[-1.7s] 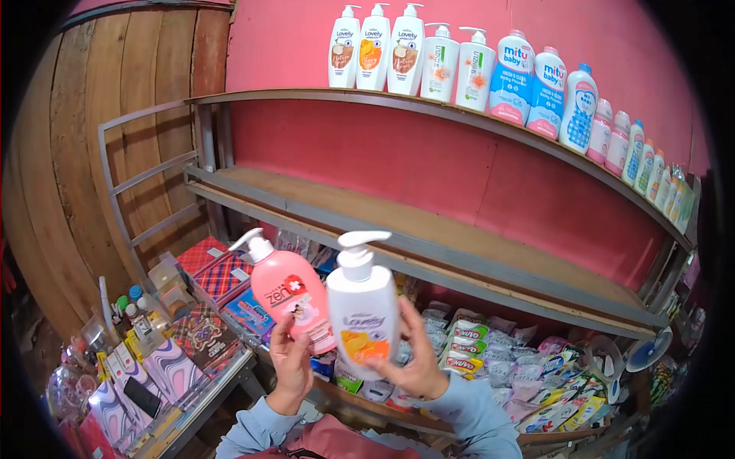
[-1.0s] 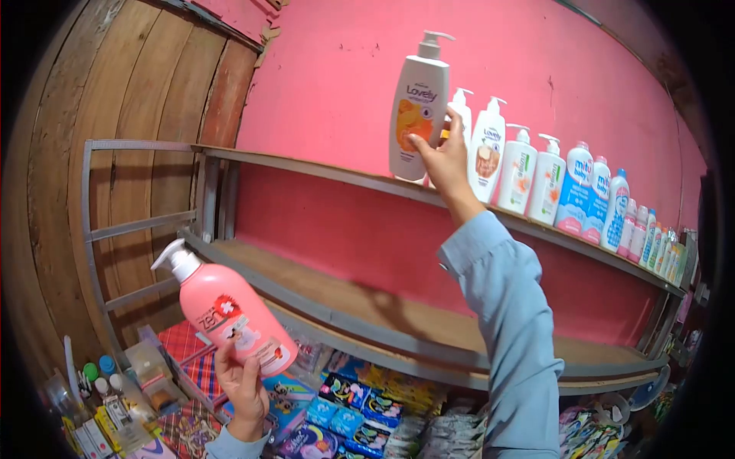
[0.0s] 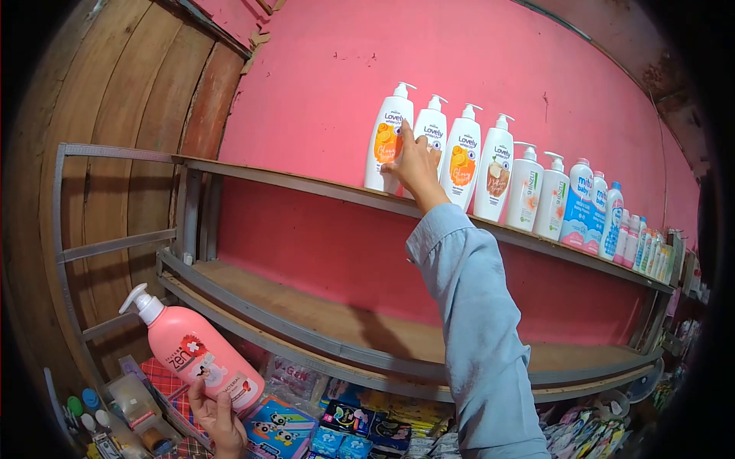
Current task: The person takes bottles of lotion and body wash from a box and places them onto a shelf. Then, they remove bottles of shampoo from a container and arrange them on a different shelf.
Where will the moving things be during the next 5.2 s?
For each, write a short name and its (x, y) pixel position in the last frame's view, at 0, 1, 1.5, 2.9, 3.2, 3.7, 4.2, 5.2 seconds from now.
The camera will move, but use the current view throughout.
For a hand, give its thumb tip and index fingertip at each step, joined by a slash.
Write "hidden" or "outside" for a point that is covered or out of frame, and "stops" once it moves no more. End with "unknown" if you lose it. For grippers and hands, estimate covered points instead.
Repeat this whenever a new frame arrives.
pink Zen pump bottle: (203, 357) (204, 353) (216, 344) (342, 129) (346, 142) (348, 145) (350, 145) (502, 165)
left hand: (223, 395)/(196, 373) (222, 391)/(199, 370) (229, 384)/(205, 362) (332, 143)/(323, 133) (330, 150)/(319, 135) (336, 160)/(320, 124) (337, 161)/(323, 125) unknown
right hand: (383, 167)/(406, 123) (377, 186)/(375, 150) (395, 176)/(399, 160) (472, 203)/(479, 201) (488, 207)/(494, 204) (470, 223)/(476, 217) (479, 240)/(485, 232) unknown

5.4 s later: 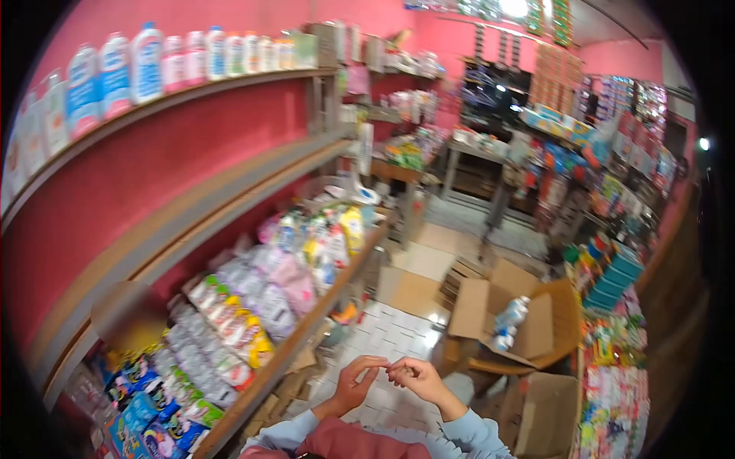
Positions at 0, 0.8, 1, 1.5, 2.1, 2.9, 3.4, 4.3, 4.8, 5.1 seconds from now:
white and blue Yumeda pump bottle: hidden (505, 331) (505, 331) (499, 340) (530, 296) (490, 318) (472, 331) (319, 386) (223, 406) (188, 424)
white and blue Yumeda pump bottle: hidden (511, 320) (511, 320) (511, 320) (511, 320) (511, 319) (512, 311) (329, 319) (181, 334) (136, 352)
left hand: (375, 370)/(383, 365) (497, 313)/(501, 317) (505, 313)/(508, 316) (509, 303)/(511, 307) (525, 311)/(523, 294) (503, 312)/(491, 312) (483, 327)/(469, 325) (314, 411)/(319, 367) (227, 439)/(205, 376) outside/(172, 395)
right hand: (391, 375)/(387, 374) (505, 327)/(504, 327) (520, 325)/(520, 325) (500, 340)/(507, 337) (538, 293)/(535, 288) (514, 316)/(521, 308) (518, 307)/(523, 300) (318, 284)/(313, 273) (214, 360)/(172, 287) (190, 387)/(134, 315)

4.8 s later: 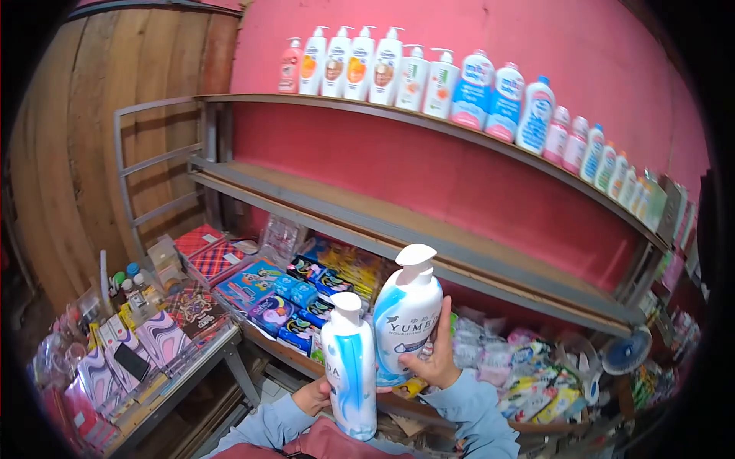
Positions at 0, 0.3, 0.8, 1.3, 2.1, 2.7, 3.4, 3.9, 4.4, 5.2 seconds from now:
white and blue Yumeda pump bottle: (350, 374) (315, 342) (228, 253) (195, 246) (189, 239) (190, 237) (184, 224) (183, 138) (223, 68) (228, 72)
white and blue Yumeda pump bottle: (405, 321) (364, 286) (268, 106) (247, 60) (258, 66) (263, 64) stops
left hand: (321, 384)/(375, 354) (286, 357)/(340, 326) (221, 265)/(236, 244) (200, 251)/(201, 245) (197, 246)/(196, 244) (196, 245)/(195, 244) (187, 237)/(188, 233) (186, 158)/(185, 150) (191, 196)/(188, 184) (186, 204)/(188, 198)
right hand: (397, 359)/(442, 296) (359, 343)/(395, 273) (262, 140)/(289, 94) (244, 78)/(258, 49) (252, 86)/(260, 58) (257, 89)/(256, 71) (229, 97)/(231, 80) (196, 167)/(199, 132) (226, 82)/(242, 59) (234, 88)/(231, 73)

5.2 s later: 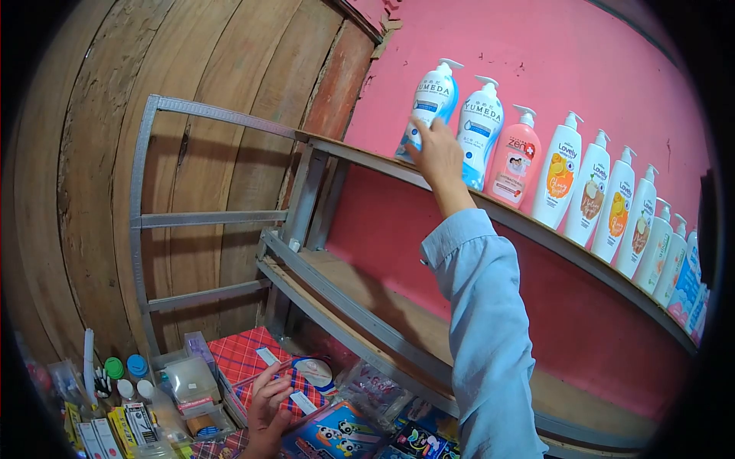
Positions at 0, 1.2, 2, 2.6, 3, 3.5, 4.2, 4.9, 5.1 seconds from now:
left hand: (288, 408)/(285, 380) (311, 439)/(313, 424) unknown
right hand: (410, 151)/(416, 118) (402, 215)/(395, 190) unknown

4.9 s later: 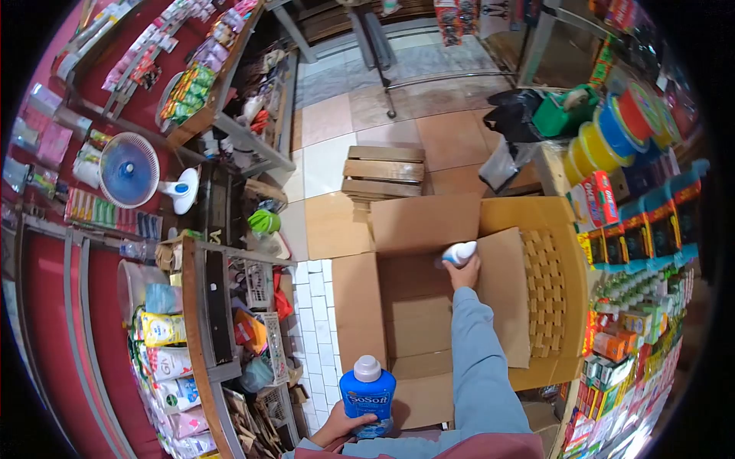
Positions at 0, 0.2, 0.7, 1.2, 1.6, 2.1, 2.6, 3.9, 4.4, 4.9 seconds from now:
white and blue Yumeda pump bottle: (458, 255) (456, 258) (434, 328) outside outside hidden hidden hidden hidden hidden
blue SoSoft bottle with white cap: (367, 399) (362, 405) (334, 439) outside outside outside hidden hidden hidden hidden
left hand: (374, 416)/(372, 400) (366, 420)/(363, 402) outside/(330, 439) outside outside unknown
right hand: (444, 263)/(473, 247) (442, 265)/(471, 251) (420, 349)/(447, 315) outside unknown

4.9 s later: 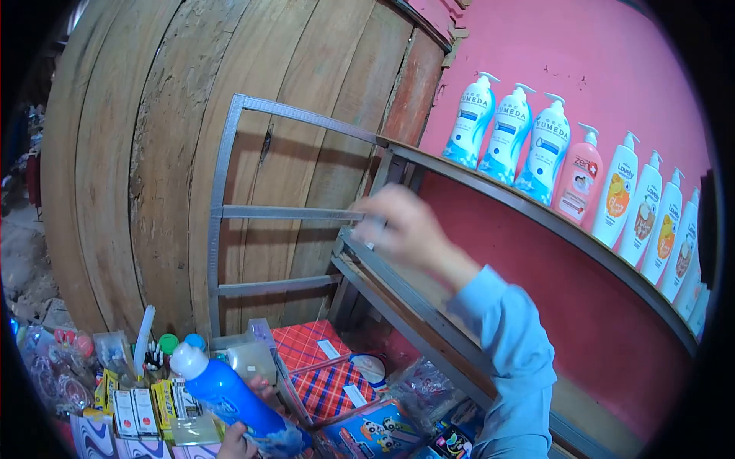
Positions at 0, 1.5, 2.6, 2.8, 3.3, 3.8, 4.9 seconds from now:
blue SoSoft bottle with white cap: (239, 404) (430, 108) (436, 113) stops
left hand: (242, 426)/(254, 385) (264, 409)/(267, 395) (270, 411)/(272, 395) (269, 409)/(270, 392) (270, 422)/(279, 408) (253, 431)/(261, 412) outside
right hand: (360, 233)/(359, 213) (417, 122)/(453, 99) (418, 137)/(417, 135) (420, 139)/(419, 135) (427, 156)/(425, 145) (446, 157)/(450, 155) outside

